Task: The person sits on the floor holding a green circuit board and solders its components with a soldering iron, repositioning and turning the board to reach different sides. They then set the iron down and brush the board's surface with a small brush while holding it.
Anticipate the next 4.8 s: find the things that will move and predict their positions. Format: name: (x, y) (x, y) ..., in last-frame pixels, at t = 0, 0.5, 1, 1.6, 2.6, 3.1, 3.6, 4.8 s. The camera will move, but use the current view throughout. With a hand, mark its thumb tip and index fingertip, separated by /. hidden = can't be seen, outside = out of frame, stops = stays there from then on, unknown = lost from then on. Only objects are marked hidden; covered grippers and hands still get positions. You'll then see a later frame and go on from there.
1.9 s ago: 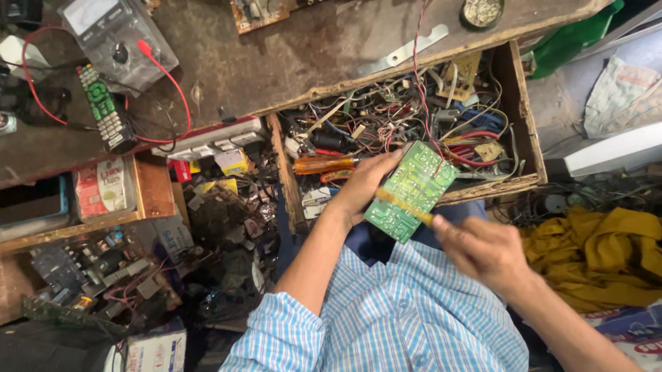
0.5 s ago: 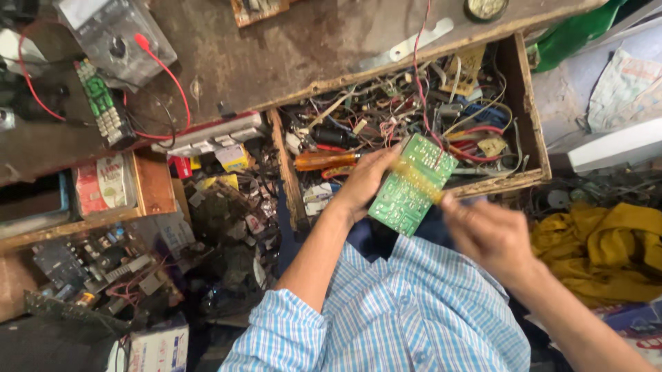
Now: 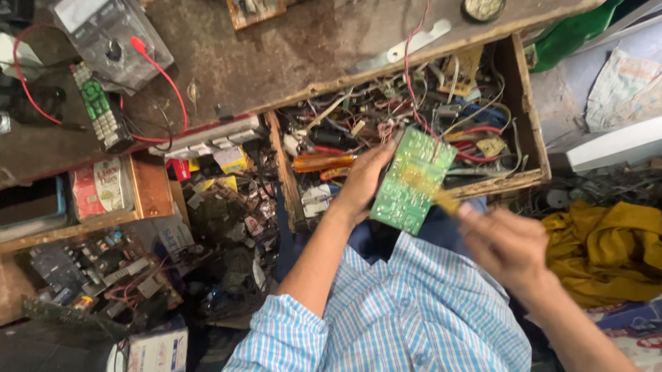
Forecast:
green circuit board: (413, 181) (402, 156) (399, 159) (401, 164) stops
yellow toothbrush: (443, 198) (472, 185) (409, 194) (425, 165) (438, 175) (470, 172) (439, 180) (413, 197)
left hand: (391, 145)/(411, 149) (353, 144)/(387, 135) (341, 147)/(379, 142) (345, 150)/(384, 146) (345, 147)/(383, 144) (350, 144)/(384, 143) (348, 149)/(382, 143) (350, 145)/(388, 145)
right hand: (460, 226)/(457, 208) (481, 220)/(487, 201) (433, 228)/(430, 206) (443, 193)/(442, 173) (456, 206)/(455, 186) (478, 204)/(483, 187) (456, 210)/(459, 190) (431, 220)/(431, 201)

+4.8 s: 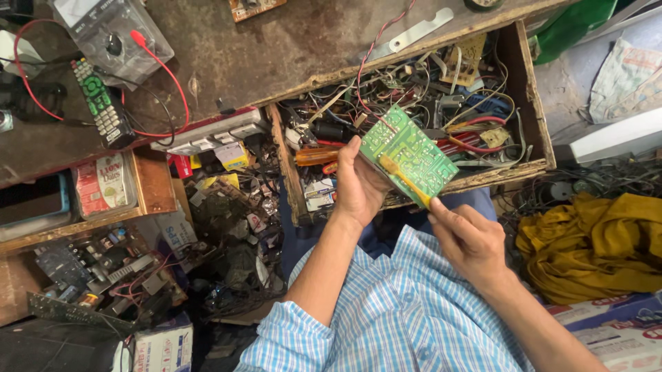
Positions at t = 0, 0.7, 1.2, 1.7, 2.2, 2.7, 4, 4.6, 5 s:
green circuit board: (409, 156) (411, 156) (412, 156) (410, 155) (411, 157) (411, 158) (387, 147) (318, 141) (314, 148)
yellow toothbrush: (416, 190) (490, 189) (451, 213) (417, 186) (446, 200) (437, 205) (660, 170) (407, 132) (407, 132)
left hand: (352, 139)/(390, 139) (355, 138)/(391, 136) (357, 136)/(396, 135) (354, 134)/(394, 132) (354, 138)/(393, 136) (355, 139)/(390, 136) (321, 123)/(370, 120) (271, 138)/(294, 112) (246, 144)/(319, 121)
right hand: (435, 213)/(435, 194) (503, 222)/(506, 203) (469, 237)/(467, 216) (443, 219)/(440, 199) (469, 231)/(470, 212) (469, 225)/(470, 210) (641, 211)/(638, 192) (533, 137)/(554, 107) (493, 178)/(496, 159)

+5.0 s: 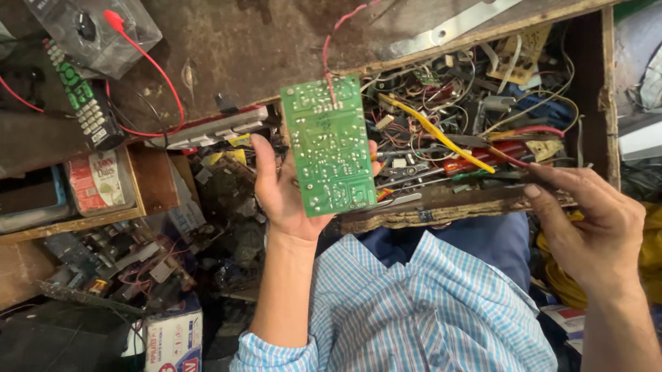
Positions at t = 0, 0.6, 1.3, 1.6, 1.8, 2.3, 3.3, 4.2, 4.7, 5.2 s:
green circuit board: (329, 146) (326, 150) (376, 171) (382, 154) (388, 147) (444, 153) (460, 162) (474, 164) (478, 163) (481, 165)
flat silver metal blade: (457, 26) (457, 26) (457, 26) (410, 57) (494, 75) (516, 212) hidden hidden hidden hidden
left hand: (252, 139)/(335, 114) (259, 140)/(315, 105) (324, 160)/(368, 135) (327, 140)/(381, 126) (340, 135)/(381, 118) (416, 150)/(420, 114) (442, 157)/(445, 124) (460, 163)/(459, 117) (464, 163)/(459, 121) (467, 167)/(462, 123)
right hand: (530, 186)/(538, 166) (423, 236)/(430, 205) (486, 88)/(499, 46) (435, 55)/(433, 31) (508, 100)/(515, 81) (509, 223)/(517, 208) (470, 215)/(472, 204) (491, 214)/(482, 192) (496, 213)/(483, 195) (483, 220)/(480, 203)

